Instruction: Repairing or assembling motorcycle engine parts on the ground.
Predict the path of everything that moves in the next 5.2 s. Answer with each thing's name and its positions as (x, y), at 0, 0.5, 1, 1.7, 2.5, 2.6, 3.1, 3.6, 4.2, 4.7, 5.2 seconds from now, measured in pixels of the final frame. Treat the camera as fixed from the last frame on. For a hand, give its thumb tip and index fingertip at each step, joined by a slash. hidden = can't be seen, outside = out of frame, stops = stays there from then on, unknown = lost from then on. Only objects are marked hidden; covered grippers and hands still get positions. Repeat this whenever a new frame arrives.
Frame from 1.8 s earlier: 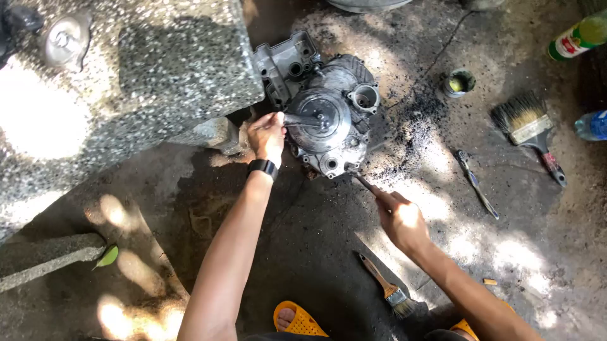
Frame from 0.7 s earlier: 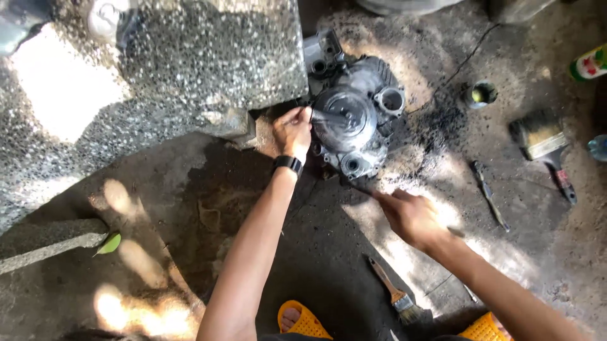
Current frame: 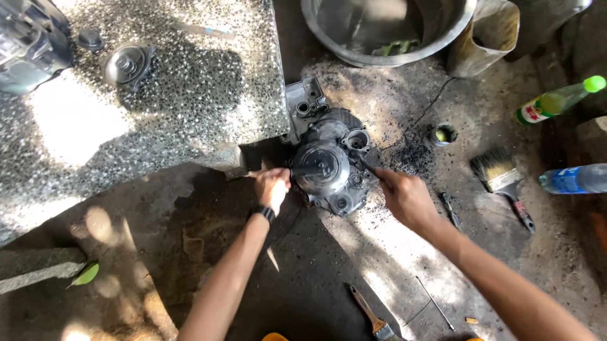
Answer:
long thin dark scrubbing brush: (394, 182) (377, 155) (379, 138) (375, 151) (335, 124) (348, 123) (396, 149) (392, 157) (415, 151) (398, 156) (382, 150)
left hand: (288, 170)/(290, 178) (306, 185)/(308, 185) (310, 186)/(310, 186) (311, 184)/(311, 184) (311, 184)/(309, 183) (310, 183)/(309, 182) (312, 185)/(310, 185) stops
right hand: (381, 180)/(375, 172) (355, 147)/(364, 147) (363, 126)/(354, 131) (360, 146)/(351, 143) (320, 133)/(323, 133) (333, 134)/(334, 134) (374, 154)/(367, 154) (364, 161)/(355, 159) (393, 152)/(388, 154) (366, 154)/(364, 153) (346, 152)/(346, 147)

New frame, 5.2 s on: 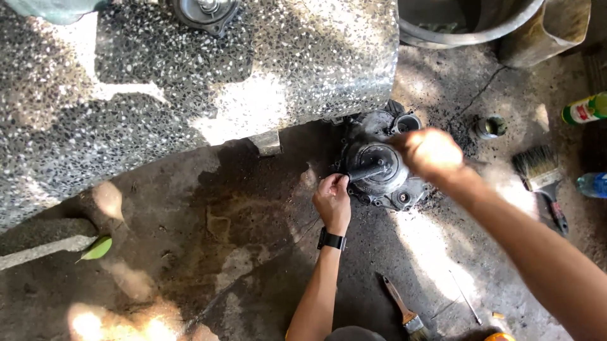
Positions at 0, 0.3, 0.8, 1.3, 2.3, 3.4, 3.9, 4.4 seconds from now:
long thin dark scrubbing brush: (427, 153) (448, 136) (459, 144) (461, 123) (421, 134) (444, 227) (405, 238) (422, 249)
left hand: (346, 177)/(343, 177) (345, 179)/(342, 179) (336, 179)/(333, 177) (333, 178)/(331, 178) (320, 180)/(320, 178) (318, 154)/(320, 151) (315, 154)/(315, 153) (314, 152)/(314, 151)
right hand: (388, 150)/(386, 145) (424, 130)/(419, 131) (422, 128)/(414, 126) (437, 113)/(435, 119) (405, 131)/(407, 130) (443, 233)/(440, 223) (405, 246)/(403, 240) (417, 254)/(413, 246)

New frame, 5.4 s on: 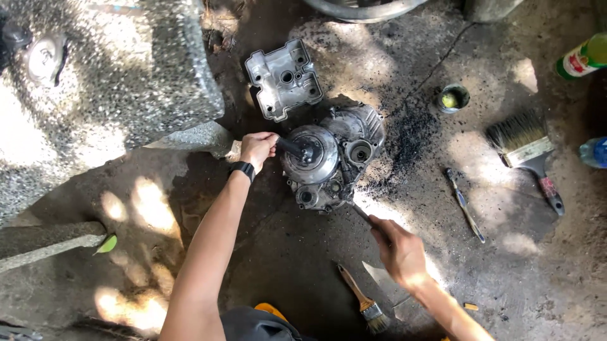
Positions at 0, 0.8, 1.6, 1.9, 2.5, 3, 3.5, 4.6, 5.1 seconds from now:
long thin dark scrubbing brush: (377, 227) (383, 137) (465, 240) stops
thin metal spoke rod: (439, 289) (439, 289) (434, 288) (427, 260) (361, 179) stops
left hand: (277, 135)/(279, 135) (281, 132)/(283, 132) (276, 130)/(278, 130) (282, 133)/(284, 134) (285, 128)/(287, 127) stops
right hand: (374, 229)/(370, 217) (364, 148)/(368, 160) (419, 289)/(429, 280) (408, 262)/(413, 257) (355, 181)/(352, 175) (355, 182)/(351, 177) (354, 185)/(351, 181) (354, 183)/(353, 182) (354, 176)/(353, 176)

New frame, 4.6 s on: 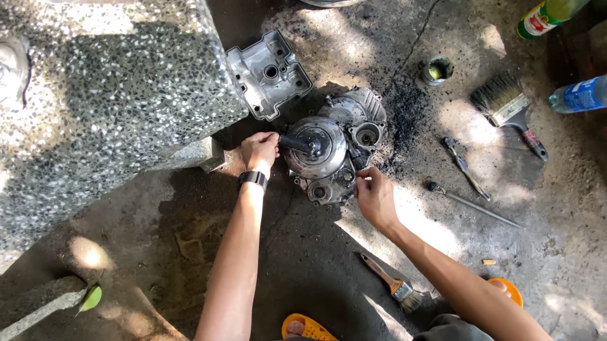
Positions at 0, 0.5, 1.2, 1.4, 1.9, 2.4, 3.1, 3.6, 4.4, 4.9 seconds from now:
thin metal spoke rod: (357, 173) (362, 171) hidden hidden hidden hidden (350, 145) (340, 151) (342, 145) (364, 143)
right hand: (362, 177)/(359, 177) (364, 171)/(361, 171) (361, 141)/(368, 153) (358, 145)/(364, 153) (364, 143)/(368, 152) (383, 155)/(378, 147) (359, 150)/(356, 148) (364, 170)/(357, 148) (361, 151)/(353, 145) (360, 157)/(356, 151)

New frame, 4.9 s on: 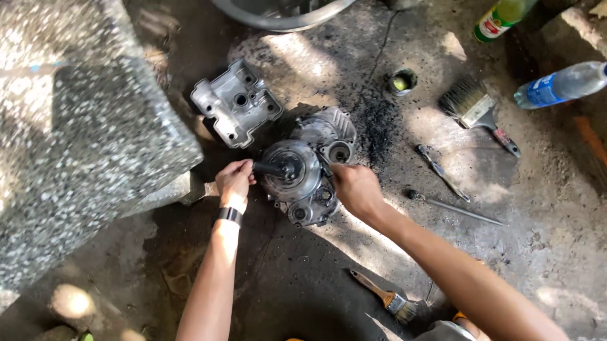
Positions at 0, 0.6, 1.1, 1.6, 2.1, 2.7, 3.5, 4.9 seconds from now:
thin metal spoke rod: (328, 168) (329, 178) (342, 183) (352, 192) hidden hidden (369, 121) (471, 178)
left hand: (250, 162)/(251, 161) (247, 161)/(248, 159) (246, 164)/(247, 164) (245, 164)/(246, 163) (243, 166)/(244, 165) (243, 166)/(245, 165) (239, 164)/(241, 162) (224, 177)/(223, 176)
right hand: (334, 176)/(329, 170) (350, 190)/(337, 171) (360, 196)/(347, 183) (363, 202)/(353, 193) (329, 161)/(326, 165) (337, 171)/(336, 175) (378, 136)/(373, 126) (468, 202)/(467, 192)

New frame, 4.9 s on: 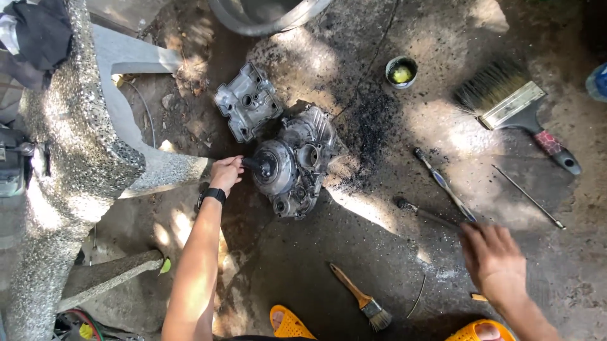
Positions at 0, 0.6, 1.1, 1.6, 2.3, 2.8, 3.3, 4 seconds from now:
grey metal engine clutch cover with black lever: (294, 161) (284, 168) (267, 167) (242, 174) (71, 216) (106, 200) (100, 198) (122, 180)
long thin dark scrubbing brush: (446, 223) (455, 257) (422, 237) (358, 207) (346, 196) (363, 185) (322, 159) (328, 159)
left hand: (239, 158)/(242, 157) (234, 159)/(238, 160) (224, 145)/(227, 145) (216, 143)/(218, 140) (195, 147)/(199, 146) (212, 151)/(213, 144) (213, 147)/(214, 141) (221, 146)/(221, 140)
right hand: (467, 238)/(468, 226) (461, 271)/(463, 254) (422, 254)/(429, 237) (356, 210)/(359, 198) (339, 193)/(341, 180) (352, 178)/(357, 163) (292, 152)/(283, 140) (297, 153)/(289, 139)

